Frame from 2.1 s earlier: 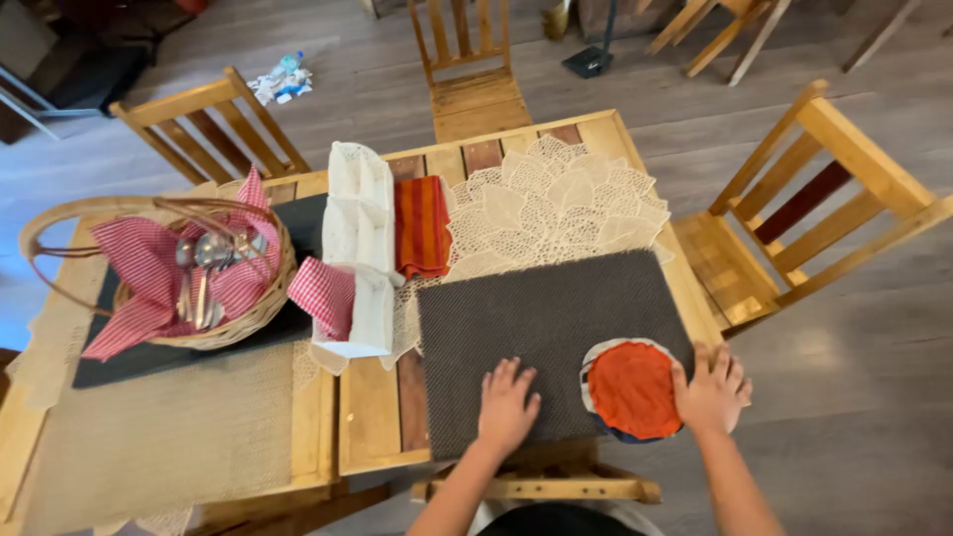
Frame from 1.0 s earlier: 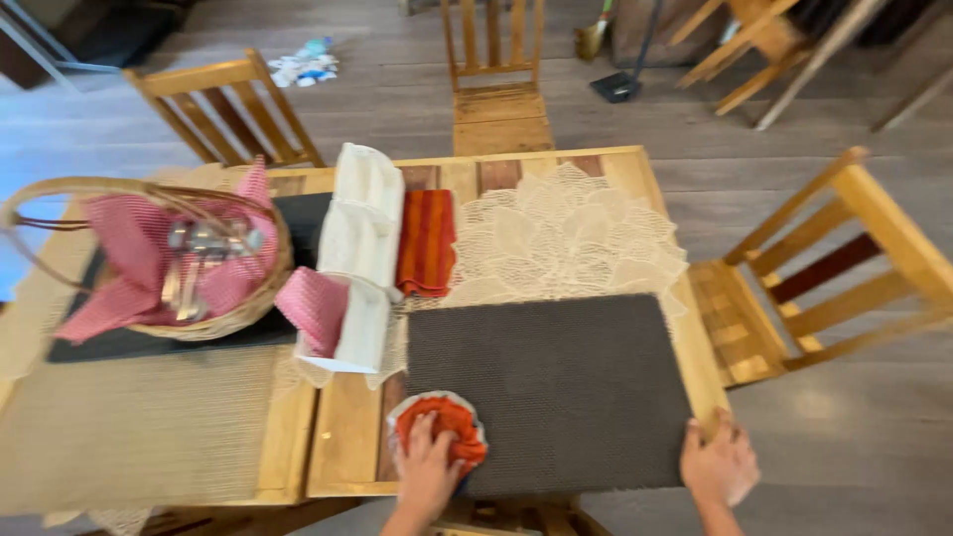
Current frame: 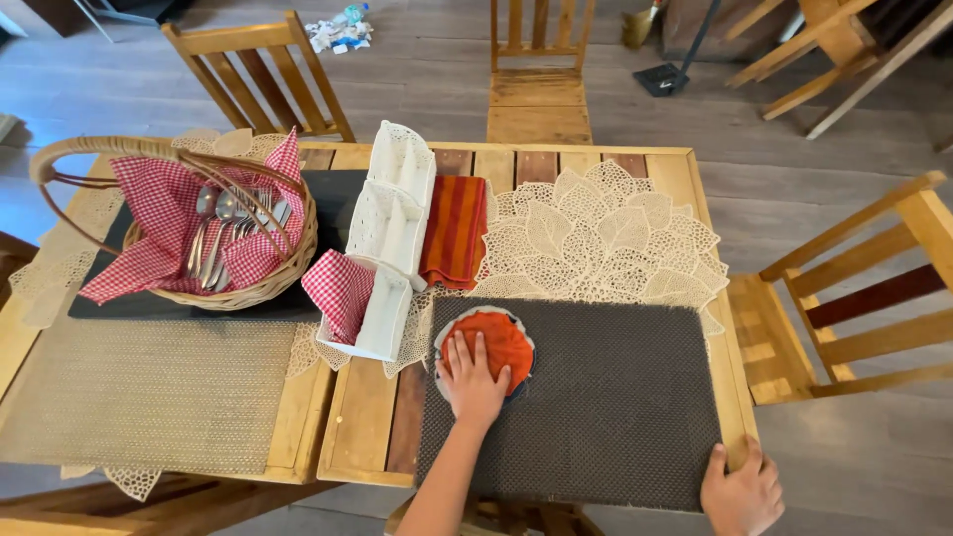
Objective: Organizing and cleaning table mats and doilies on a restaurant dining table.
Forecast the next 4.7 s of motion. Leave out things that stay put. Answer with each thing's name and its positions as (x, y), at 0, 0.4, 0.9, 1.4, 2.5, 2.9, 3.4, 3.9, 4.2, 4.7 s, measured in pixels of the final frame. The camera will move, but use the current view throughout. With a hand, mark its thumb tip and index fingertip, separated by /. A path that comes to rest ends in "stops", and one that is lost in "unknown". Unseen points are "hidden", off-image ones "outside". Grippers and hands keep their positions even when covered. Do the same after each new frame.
round orange and grey cleaning cloth: (485, 351) (489, 355) (487, 347) (512, 400) (640, 342) (528, 456) (498, 386) (496, 395) (492, 379) (469, 309)
left hand: (507, 368)/(475, 332) (481, 399)/(456, 361) (492, 396)/(469, 357) (488, 392)/(451, 355) (475, 390)/(453, 357) (473, 393)/(452, 358) (483, 395)/(456, 359) (470, 387)/(457, 361) (526, 392)/(503, 346) (497, 301)/(465, 274)
right hand: (719, 445)/(750, 440) (719, 441)/(750, 438) (497, 369)/(494, 334) (488, 441)/(478, 392) (605, 336)/(640, 311) (501, 485)/(508, 430) (480, 397)/(481, 354) (703, 405)/(746, 409) (701, 408)/(737, 414) (704, 410)/(742, 417)

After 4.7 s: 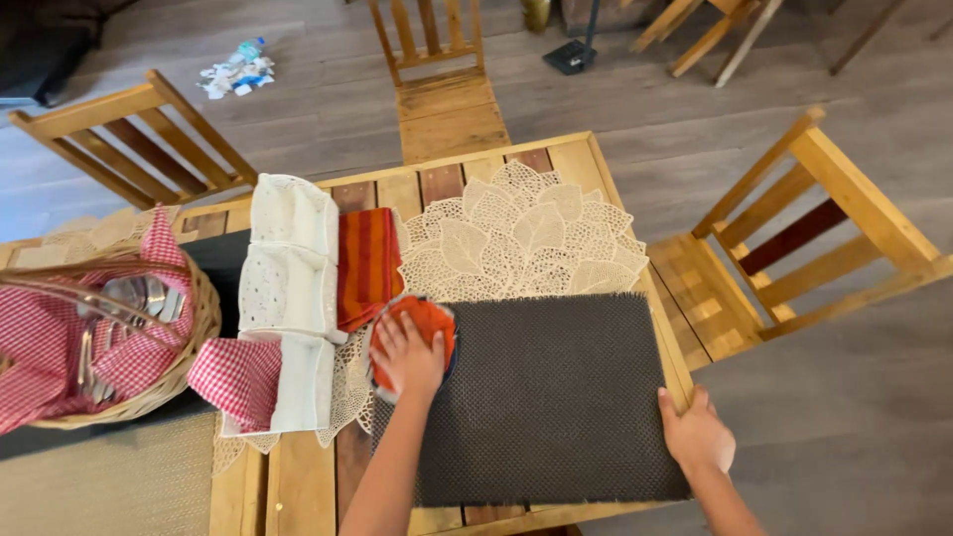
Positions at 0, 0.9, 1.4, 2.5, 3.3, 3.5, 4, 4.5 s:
round orange and grey cleaning cloth: (412, 347) (548, 317) (605, 472) (404, 472) (428, 492) (415, 505) (430, 502) (426, 523)
dark woven placemat: (529, 399) (529, 399) (529, 399) (545, 406) (554, 437) (565, 436) (578, 438) (558, 449)
left hand: (438, 332)/(399, 312) (580, 325)/(559, 286) (623, 505)/(633, 448) (430, 471)/(395, 442) (423, 480)/(390, 457) (403, 494)/(365, 467) (416, 486)/(401, 463) (402, 504)/(381, 491)
right hand: (664, 392)/(701, 388) (678, 399)/(715, 396) (684, 399)/(720, 393) (692, 407)/(721, 397) (694, 460)/(685, 428) (716, 462)/(700, 435) (738, 476)/(714, 444) (718, 471)/(701, 443)

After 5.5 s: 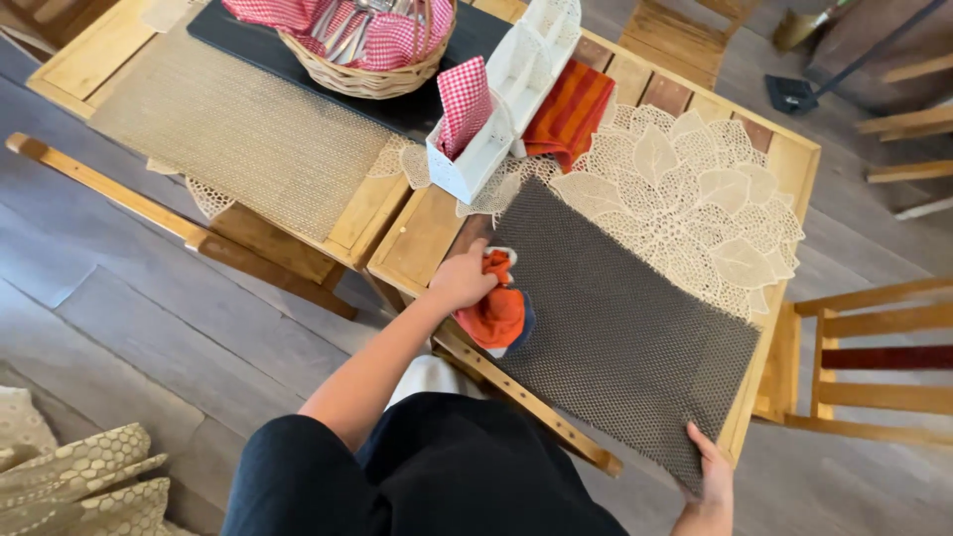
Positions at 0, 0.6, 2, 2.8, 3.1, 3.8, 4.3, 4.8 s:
round orange and grey cleaning cloth: (493, 305) (483, 335) (26, 94) (226, 173) (315, 248) (463, 273) (644, 376) (664, 395)
dark woven placemat: (616, 331) (624, 357) (343, 157) (249, 159) (256, 145) stops
cream leaf-pattern lace doily: (679, 207) (679, 207) (679, 207) (679, 207) (679, 207) (679, 207) (679, 207) (640, 243)
left hand: (494, 276)/(482, 239) (478, 293)/(482, 244) (61, 86)/(70, 41) (239, 152)/(247, 135) (310, 213)/(332, 187) (451, 251)/(455, 221) (598, 312)/(612, 276) (580, 304)/(587, 291)
right hand: (692, 425)/(683, 416) (710, 404)/(701, 388) (372, 222)/(382, 208) (352, 240)/(351, 249) (364, 265)/(363, 273) (479, 287)/(479, 278) (658, 384)/(662, 372) (682, 402)/(684, 389)

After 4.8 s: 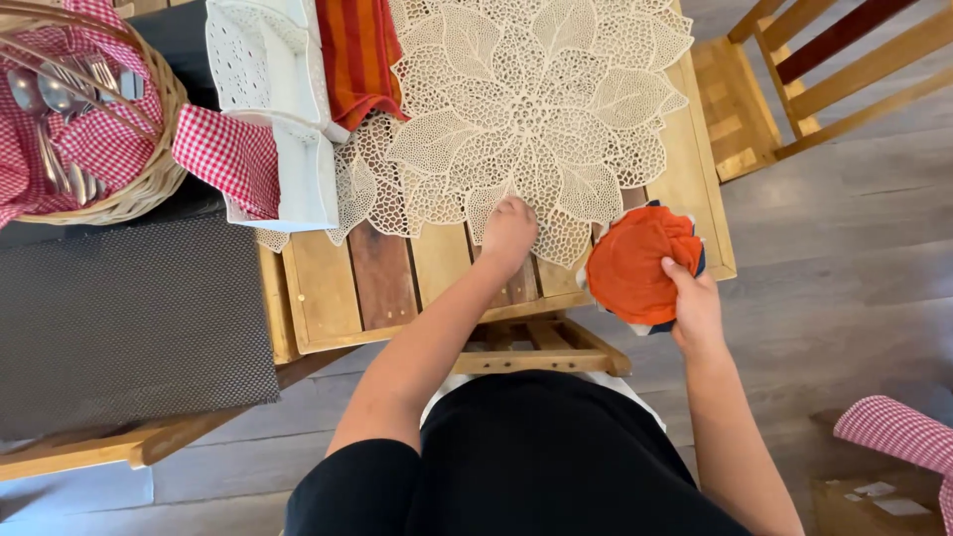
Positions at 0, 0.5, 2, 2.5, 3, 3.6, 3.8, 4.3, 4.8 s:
round orange and grey cleaning cloth: (645, 266) (647, 203) (547, 241) (462, 126) (452, 203) (574, 249) (563, 260) (562, 270) (545, 169)
cream leaf-pattern lace doily: (529, 116) (542, 182) (525, 190) stops
left hand: (518, 225)/(516, 206) (556, 299)/(544, 291) (566, 246)/(575, 222) (502, 129)/(476, 94) (450, 216)/(440, 181) (544, 243)/(541, 204) (469, 219)/(452, 182) (470, 229)/(451, 190) (471, 233)/(451, 193)
right hand: (666, 261)/(661, 242) (632, 252)/(641, 225) (629, 213)/(651, 177) (627, 210)/(650, 173) (627, 213)/(650, 179) (630, 210)/(652, 174) (632, 211)/(655, 178) (546, 289)/(555, 244) (518, 185)/(540, 140)

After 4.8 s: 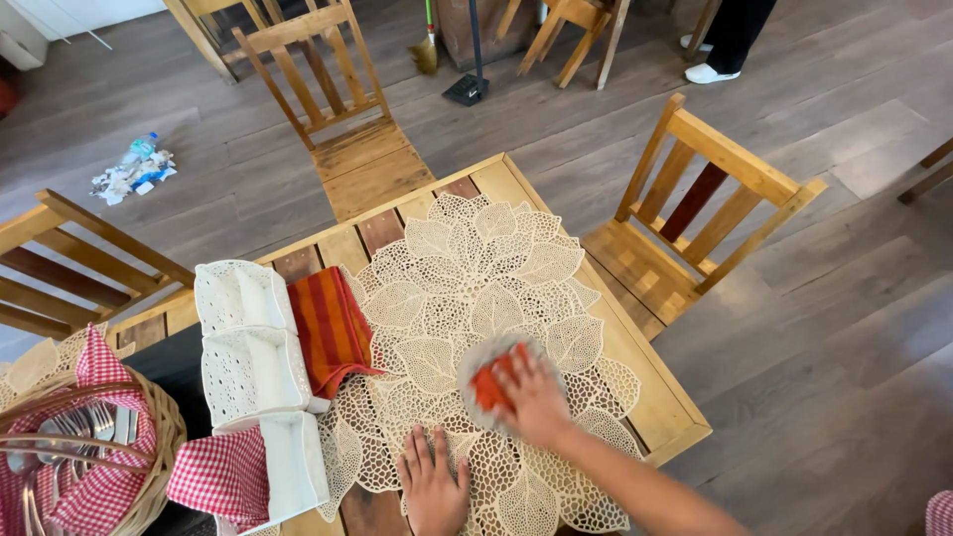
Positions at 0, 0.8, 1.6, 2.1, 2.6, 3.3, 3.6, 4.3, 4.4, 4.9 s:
round orange and grey cleaning cloth: (508, 383) (507, 456) (513, 467) (560, 335) (556, 447) (499, 450) (575, 348) (481, 458) (481, 458) (496, 427)
left hand: (463, 459)/(435, 426) (459, 460)/(432, 427) (458, 460)/(431, 428) (458, 455)/(430, 424) (459, 453)/(432, 422) (459, 457)/(429, 428) (457, 452)/(429, 421) (461, 453)/(435, 420) (461, 466)/(437, 431) (524, 418)/(501, 380)
right hand: (489, 405)/(495, 360) (504, 486)/(498, 435) (514, 503)/(496, 450) (540, 360)/(553, 324) (555, 477)/(537, 429) (496, 483)/(482, 432) (565, 378)/(562, 336) (510, 419)/(509, 378) (548, 385)/(555, 345) (567, 380)/(578, 338)

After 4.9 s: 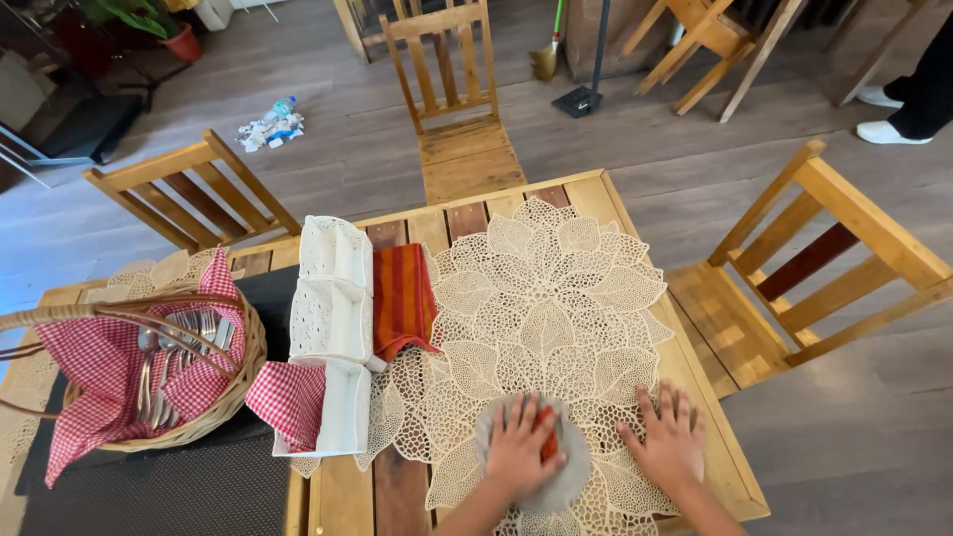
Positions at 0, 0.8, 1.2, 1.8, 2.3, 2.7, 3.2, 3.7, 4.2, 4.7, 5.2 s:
round orange and grey cleaning cloth: (533, 450) (492, 472) (507, 345) (482, 351) (587, 399) (503, 356) (525, 504) (526, 526) (617, 498) (620, 489) (619, 482)
cream leaf-pattern lace doily: (548, 414) (548, 414) (548, 414) (548, 414) (548, 414) (548, 414) (548, 414) (557, 433) (542, 424) stops
left hand: (564, 449)/(550, 404) (523, 490)/(533, 465) (535, 340)/(514, 312) (509, 349)/(491, 318) (610, 417)/(603, 370) (525, 360)/(507, 326) (550, 507)/(550, 455) (551, 490)/(522, 448) (627, 467)/(590, 431) (633, 468)/(595, 432) (634, 464)/(596, 430)
right hand: (619, 425)/(641, 384) (618, 423)/(642, 384) (620, 423)/(643, 383) (625, 427)/(647, 388) (629, 439)/(650, 398) (626, 433)/(651, 392) (633, 444)/(681, 414) (640, 447)/(679, 430) (642, 454)/(651, 452) (656, 464)/(666, 457) (656, 457)/(669, 457)

